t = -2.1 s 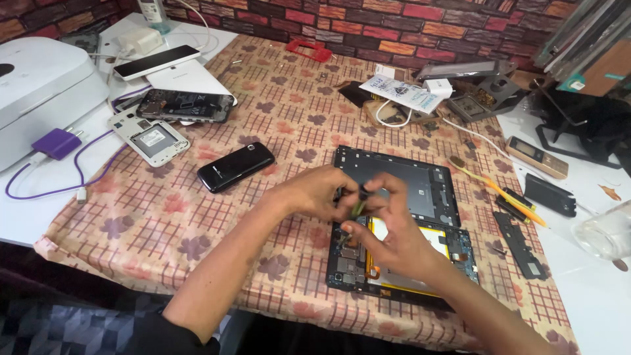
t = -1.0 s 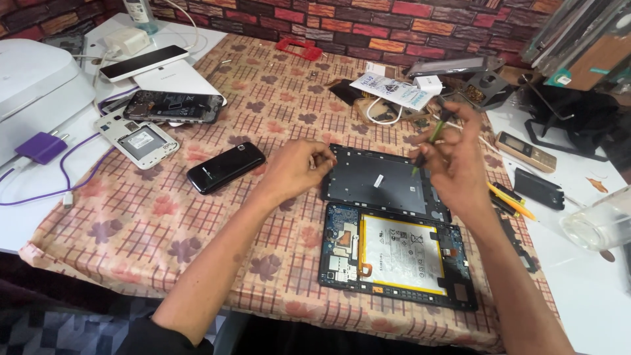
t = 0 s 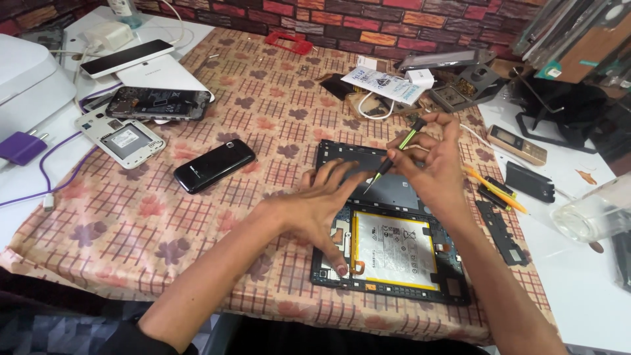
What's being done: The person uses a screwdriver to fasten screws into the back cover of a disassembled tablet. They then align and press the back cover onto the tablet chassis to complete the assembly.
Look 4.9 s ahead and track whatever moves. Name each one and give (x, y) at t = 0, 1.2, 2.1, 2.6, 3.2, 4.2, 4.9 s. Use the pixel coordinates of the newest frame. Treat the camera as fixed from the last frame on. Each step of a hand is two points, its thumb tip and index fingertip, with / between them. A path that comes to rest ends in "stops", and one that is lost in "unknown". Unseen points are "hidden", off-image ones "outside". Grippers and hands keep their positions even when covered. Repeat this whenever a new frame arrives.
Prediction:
green and black precision screwdriver: (391, 158) (390, 161) (368, 188) stops
left hand: (333, 280)/(365, 170) (339, 255)/(342, 207) (340, 252)/(346, 230) (339, 253)/(348, 219) (340, 253)/(348, 220) (340, 254)/(346, 217) (342, 254)/(346, 229)
right hand: (395, 151)/(422, 119) (390, 153)/(421, 126) (369, 188)/(385, 148) (367, 190)/(383, 152) (368, 192)/(384, 154) stops

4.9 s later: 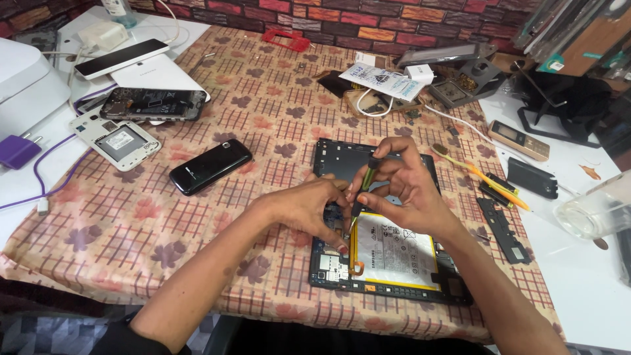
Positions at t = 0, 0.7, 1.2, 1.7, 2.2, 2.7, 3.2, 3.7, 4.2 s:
green and black precision screwdriver: (363, 192) (355, 206) (366, 200) (352, 210) (355, 203) (360, 196) (345, 204) (353, 202) (354, 200)
left hand: (337, 256)/(341, 230) (334, 238)/(340, 217) (334, 225)/(341, 196) (318, 268)/(351, 178) (319, 265)/(354, 177) (318, 266)/(353, 185) (319, 267)/(346, 188) (304, 273)/(347, 187) (308, 225)/(344, 168)
right hand: (363, 198)/(378, 158) (361, 211)/(368, 180) (351, 207)/(382, 163) (351, 220)/(354, 184) (355, 221)/(362, 182) (345, 213)/(374, 170) (352, 218)/(353, 178) (340, 224)/(368, 167) (348, 220)/(365, 168)

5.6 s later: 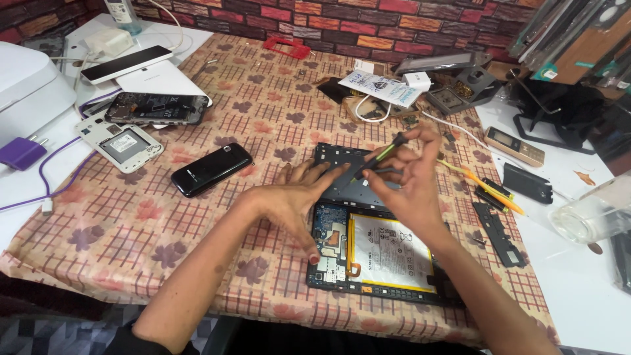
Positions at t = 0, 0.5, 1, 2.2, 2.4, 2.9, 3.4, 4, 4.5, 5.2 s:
green and black precision screwdriver: (373, 162) (352, 213) (341, 218) (338, 237) (343, 233) (342, 249) (352, 235) (347, 229) (337, 231) (370, 164)
left hand: (306, 266)/(342, 164) (323, 263)/(351, 172) (321, 258)/(347, 174) (314, 257)/(355, 178) (316, 258)/(357, 184) (309, 259)/(358, 186) (304, 258)/(351, 186) (305, 268)/(350, 187) (300, 255)/(346, 183) (311, 186)/(339, 155)
right hand: (371, 174)/(405, 138) (355, 231)/(367, 174) (345, 240)/(350, 185) (341, 252)/(349, 215) (328, 249)/(351, 202) (347, 267)/(351, 248) (335, 256)/(365, 211) (341, 252)/(362, 202) (334, 254)/(341, 206) (366, 180)/(396, 142)

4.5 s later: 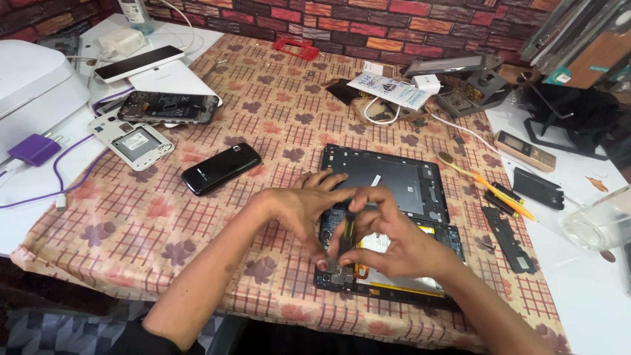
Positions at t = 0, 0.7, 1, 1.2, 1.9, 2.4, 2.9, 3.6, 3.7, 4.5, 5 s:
green and black precision screwdriver: (347, 235) (381, 169) (383, 168) (382, 168) (355, 215) (336, 224) (337, 225) (347, 226) (347, 226) (346, 257) (348, 260)
left hand: (308, 257)/(355, 187) (321, 189)/(349, 159) (323, 204)/(358, 161) (327, 194)/(356, 153) (325, 250)/(356, 149) (314, 250)/(360, 160) (319, 256)/(361, 162) (333, 279)/(374, 207) (333, 279)/(373, 211) (330, 272)/(375, 174) (328, 275)/(370, 176)
right hand: (344, 257)/(352, 209) (376, 185)/(407, 148) (378, 183)/(409, 146) (376, 184)/(407, 147) (353, 232)/(373, 167) (333, 250)/(344, 189) (336, 251)/(347, 190) (344, 247)/(349, 188) (345, 248)/(349, 188) (353, 282)/(355, 243) (354, 285)/(362, 240)

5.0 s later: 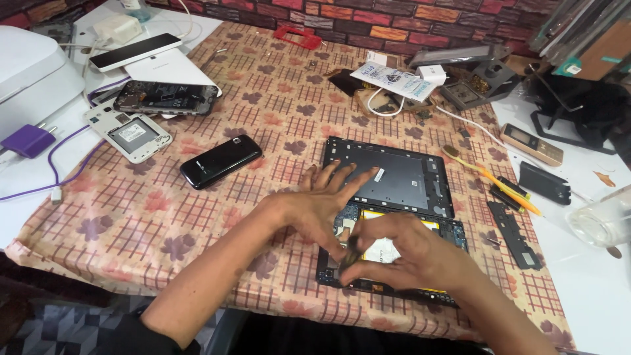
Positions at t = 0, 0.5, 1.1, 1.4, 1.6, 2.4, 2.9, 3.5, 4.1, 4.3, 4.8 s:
green and black precision screwdriver: (349, 256) (344, 252) (347, 235) (342, 243) (339, 252) (398, 157) (375, 164) (375, 163) (374, 207) (372, 207) (367, 208)
left hand: (329, 270)/(371, 169) (327, 272)/(370, 170) (325, 265)/(373, 175) (348, 185)/(355, 155) (339, 174)/(347, 152) (332, 165)/(339, 154) (327, 169)/(336, 162) (325, 168)/(335, 165) (342, 244)/(366, 191) (342, 247)/(365, 187) (344, 247)/(362, 193)
right hand: (355, 281)/(364, 236) (351, 272)/(350, 237) (343, 265)/(355, 220) (339, 274)/(350, 228) (331, 280)/(343, 231) (396, 164)/(433, 126) (375, 171)/(407, 151) (378, 168)/(411, 151) (373, 213)/(388, 166) (371, 214)/(385, 167) (366, 217)/(379, 170)

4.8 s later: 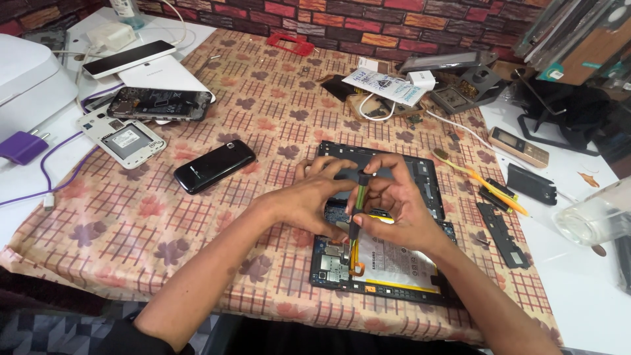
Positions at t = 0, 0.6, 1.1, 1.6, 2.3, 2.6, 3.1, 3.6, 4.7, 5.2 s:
green and black precision screwdriver: (358, 209) (368, 197) (417, 158) (400, 157) (388, 161) (385, 174) (359, 206) (358, 207) (362, 227) (359, 239)
left hand: (337, 248)/(353, 195) (331, 261)/(349, 240) (347, 205)/(353, 204) (304, 167)/(310, 158) (308, 164)/(314, 154) (340, 214)/(350, 190) (336, 250)/(354, 198) stops
right hand: (357, 218)/(369, 172) (367, 202)/(392, 158) (420, 150)/(469, 122) (402, 154)/(434, 123) (387, 163)/(414, 132) (385, 173)/(410, 135) (358, 216)/(367, 168) (358, 219)/(367, 171) (342, 248)/(372, 188) (365, 252)/(368, 225)

